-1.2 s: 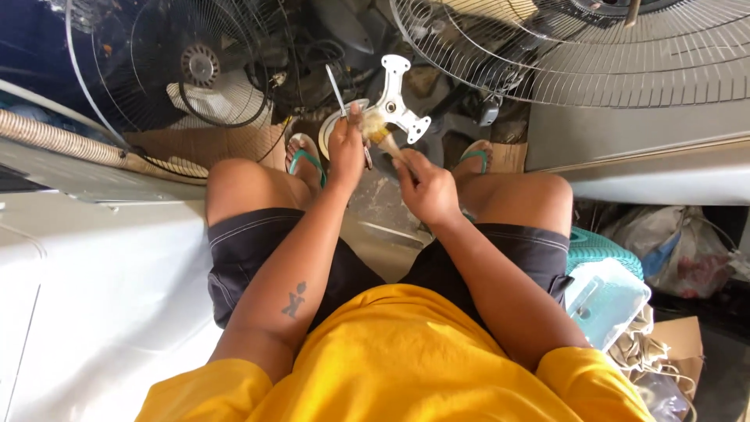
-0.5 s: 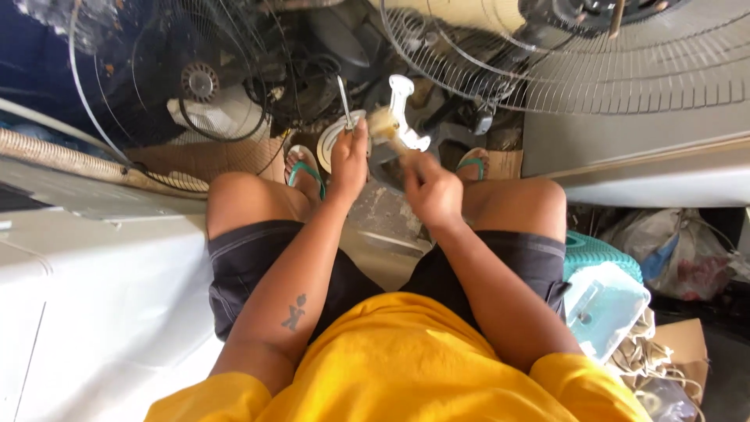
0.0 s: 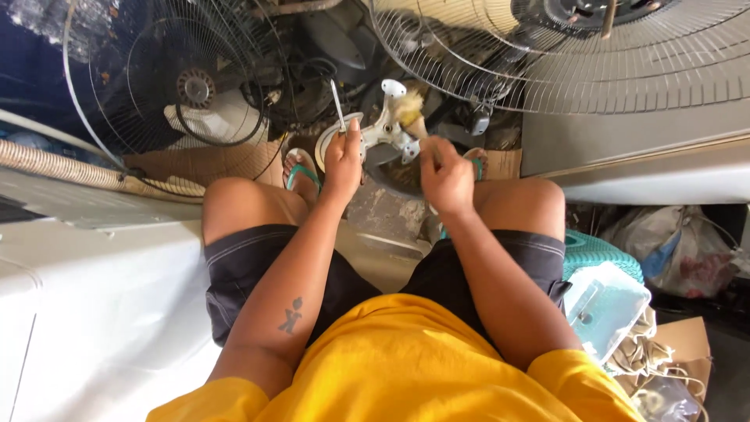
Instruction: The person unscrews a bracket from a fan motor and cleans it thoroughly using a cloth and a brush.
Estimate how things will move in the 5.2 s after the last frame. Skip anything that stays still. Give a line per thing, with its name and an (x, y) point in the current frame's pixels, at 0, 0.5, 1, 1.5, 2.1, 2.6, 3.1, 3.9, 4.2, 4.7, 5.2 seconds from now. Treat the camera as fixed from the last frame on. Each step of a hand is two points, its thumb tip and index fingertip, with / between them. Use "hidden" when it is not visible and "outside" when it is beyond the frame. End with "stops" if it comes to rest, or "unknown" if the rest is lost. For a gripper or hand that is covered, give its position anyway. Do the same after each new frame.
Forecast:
white metal motor bracket: (388, 127) (374, 111) (377, 113) (380, 123) hidden hidden (308, 111) hidden hidden (373, 177) (387, 190)
wooden-handled paintbrush: (417, 127) (404, 152) (435, 140) (451, 123) (403, 172) (376, 143) (379, 146) (393, 186) (400, 204) (600, 301) (633, 347)
screwdriver with patterned handle: (343, 128) (329, 118) (332, 121) (332, 109) (295, 110) (339, 144) (332, 141) (334, 148) (335, 151) (339, 150) (360, 165)
left hand: (350, 121)/(354, 155) (334, 117)/(349, 146) (338, 118)/(352, 149) (350, 118)/(361, 145) (301, 97)/(329, 142) (354, 137)/(364, 163) (351, 137)/(361, 155) (372, 157)/(375, 159) (365, 154)/(369, 156) (373, 158)/(371, 159) (381, 177)/(391, 175)
right hand: (416, 150)/(418, 142) (424, 168)/(427, 161) (439, 171)/(438, 160) (429, 148)/(441, 162) (404, 197)/(408, 193) (372, 168)/(375, 165) (373, 164)/(375, 170) (405, 190)/(409, 179) (384, 186)/(382, 176) (580, 274)/(569, 243) (646, 343)/(647, 333)

